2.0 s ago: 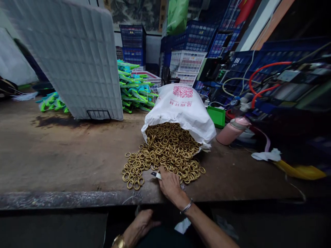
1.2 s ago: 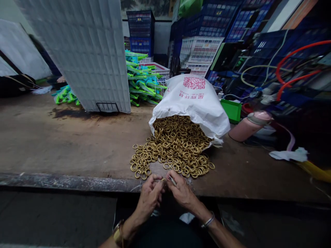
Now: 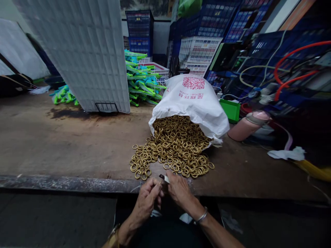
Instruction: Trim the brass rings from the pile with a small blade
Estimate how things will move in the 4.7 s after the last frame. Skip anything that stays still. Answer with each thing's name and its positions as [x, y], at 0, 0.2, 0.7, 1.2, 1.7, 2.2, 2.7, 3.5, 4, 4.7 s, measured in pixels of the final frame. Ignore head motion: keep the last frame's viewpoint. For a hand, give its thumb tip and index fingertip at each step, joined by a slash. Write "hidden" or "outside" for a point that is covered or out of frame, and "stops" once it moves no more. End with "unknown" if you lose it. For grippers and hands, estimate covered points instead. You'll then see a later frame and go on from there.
small white-handled blade: [165, 178] [169, 170] [167, 165] [170, 176] [171, 174] [163, 182] [150, 172] [162, 177] [164, 174] [158, 179]
brass ring: [161, 183] [160, 185] [152, 196] hidden hidden hidden hidden hidden hidden hidden
brass ring: hidden hidden hidden [161, 178] [161, 179] [158, 182] [143, 189] hidden hidden hidden
left hand: [162, 184]/[161, 192] [160, 185]/[163, 192] [155, 178]/[156, 186] [163, 178]/[161, 185] [161, 178]/[162, 185] [159, 180]/[158, 191] [142, 184]/[145, 188] [154, 180]/[153, 186] [153, 180]/[155, 186] [153, 185]/[151, 193]
right hand: [173, 182]/[167, 178] [175, 173]/[171, 170] [169, 167]/[169, 165] [163, 175]/[165, 180] [167, 174]/[168, 180] [169, 186]/[163, 181] [152, 175]/[150, 169] [155, 176]/[156, 180] [157, 173]/[158, 180] [164, 185]/[159, 182]

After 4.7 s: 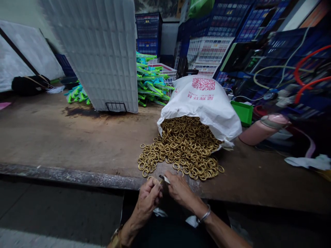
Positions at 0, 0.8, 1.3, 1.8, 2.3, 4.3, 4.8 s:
small white-handled blade: [165, 179] [155, 178] [171, 179] [173, 176] [167, 183] [179, 177] [181, 179]
brass ring: [159, 183] [134, 190] hidden hidden hidden hidden hidden
left hand: [161, 183]/[159, 191] [137, 177]/[137, 181] [163, 180]/[161, 185] stops
right hand: [172, 185]/[166, 182] [159, 180]/[155, 176] [164, 177]/[165, 182] [167, 176]/[167, 181] [172, 191]/[164, 186] [185, 177]/[180, 169] [189, 181]/[182, 169]

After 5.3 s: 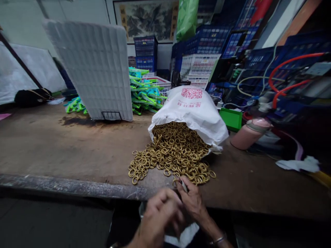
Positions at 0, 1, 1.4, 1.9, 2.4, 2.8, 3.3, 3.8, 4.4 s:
small white-handled blade: [184, 186] [173, 192] [175, 193] [168, 201] [168, 178] [166, 172] [174, 184] [173, 182] [167, 189]
brass ring: [176, 183] [164, 194] [164, 195] [163, 197] [158, 198] [150, 201] hidden hidden hidden
right hand: [176, 182]/[174, 182] [164, 190]/[167, 199] [169, 192]/[168, 200] [171, 207]/[164, 204] [172, 181]/[169, 175] [170, 175]/[169, 173] [167, 182]/[167, 186] [167, 182]/[167, 188] [168, 194]/[163, 195]

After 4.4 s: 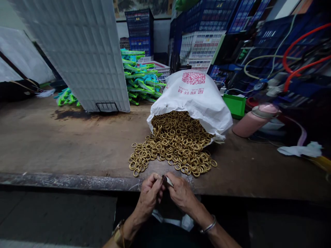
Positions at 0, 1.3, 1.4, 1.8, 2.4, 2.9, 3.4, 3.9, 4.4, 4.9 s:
small white-handled blade: [168, 180] [172, 164] [174, 168] [172, 172] [174, 170] [168, 172] [164, 146] [167, 149] [174, 163] [174, 170]
brass ring: [163, 179] [150, 183] hidden hidden hidden hidden hidden hidden hidden hidden
brass ring: hidden [162, 163] [162, 169] [162, 174] [165, 176] [164, 178] [148, 189] [147, 184] hidden hidden
left hand: [162, 177]/[161, 184] [153, 170]/[154, 170] [155, 169]/[156, 167] [164, 171]/[161, 177] [164, 175]/[164, 185] [164, 178]/[163, 186] [152, 174]/[154, 176] [152, 171]/[151, 176] [159, 168]/[159, 164] [164, 172]/[165, 174]
right hand: [169, 185]/[165, 186] [166, 163]/[166, 168] [166, 166]/[167, 172] [165, 171]/[167, 177] [168, 170]/[168, 176] [174, 178]/[168, 175] [168, 147]/[165, 144] [170, 150]/[167, 148] [168, 162]/[168, 167] [166, 168]/[167, 176]

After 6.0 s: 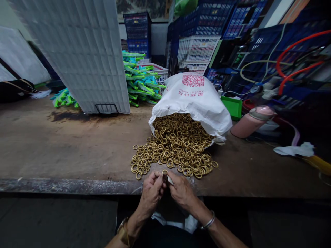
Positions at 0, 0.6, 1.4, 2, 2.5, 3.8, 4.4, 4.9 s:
small white-handled blade: [169, 180] [173, 164] [177, 168] [178, 169] [175, 173] [168, 182] [165, 176] [165, 178]
brass ring: [165, 178] [162, 202] hidden hidden hidden hidden hidden hidden
brass ring: hidden hidden [165, 174] [167, 178] [165, 176] [163, 184] hidden hidden
left hand: [164, 174]/[162, 179] [167, 184]/[169, 192] [163, 174]/[162, 173] [169, 177]/[168, 177] [167, 178]/[166, 182] [166, 182]/[164, 189] [177, 202]/[176, 207] unknown
right hand: [171, 183]/[164, 181] [175, 166]/[173, 164] [171, 167]/[170, 169] [168, 170]/[167, 173] [167, 172]/[167, 176] [175, 184]/[167, 180] [167, 178]/[165, 173] [172, 179]/[167, 176]

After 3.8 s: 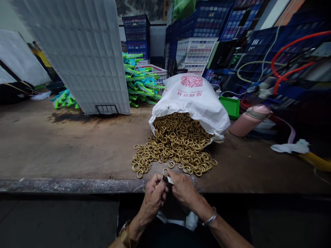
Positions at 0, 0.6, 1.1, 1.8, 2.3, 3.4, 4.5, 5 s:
small white-handled blade: [169, 180] [165, 175] [165, 176] [167, 186] [166, 186] [164, 181] hidden hidden
pile of brass rings: [173, 149] [173, 149] [173, 149] [178, 150] [183, 148] [191, 150] [202, 144] [202, 144]
left hand: [166, 179]/[165, 186] [177, 200]/[177, 205] unknown
right hand: [175, 182]/[168, 178] [167, 176]/[165, 171] [172, 178]/[168, 175] [178, 187]/[168, 180] [176, 188]/[169, 183] [176, 184]/[168, 178] unknown

